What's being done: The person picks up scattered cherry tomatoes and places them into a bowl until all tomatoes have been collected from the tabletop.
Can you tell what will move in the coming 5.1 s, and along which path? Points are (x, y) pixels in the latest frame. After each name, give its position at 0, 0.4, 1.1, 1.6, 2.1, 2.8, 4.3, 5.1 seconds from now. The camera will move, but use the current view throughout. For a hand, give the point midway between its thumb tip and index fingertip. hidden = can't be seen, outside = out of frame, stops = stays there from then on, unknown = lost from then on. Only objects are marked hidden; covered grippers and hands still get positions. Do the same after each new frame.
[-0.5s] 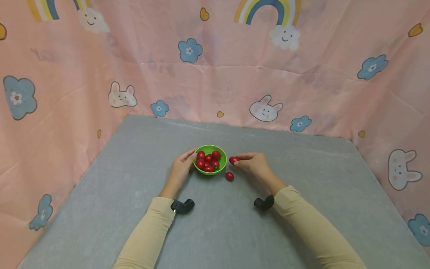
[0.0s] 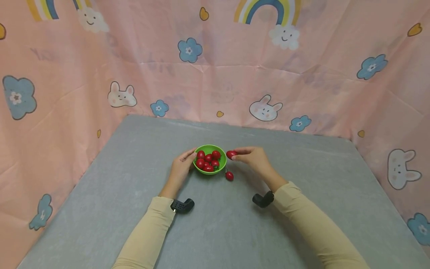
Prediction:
red cherry tomato: (230, 155) (225, 153) (217, 156) (216, 160) stops
red cherry tomato: (229, 176) (229, 176) (229, 176) (229, 176) (229, 176) (229, 176) (228, 154) (211, 152)
right hand: (239, 153) (231, 152) (224, 157) (223, 158) (234, 155) (235, 168) (234, 152) (216, 151)

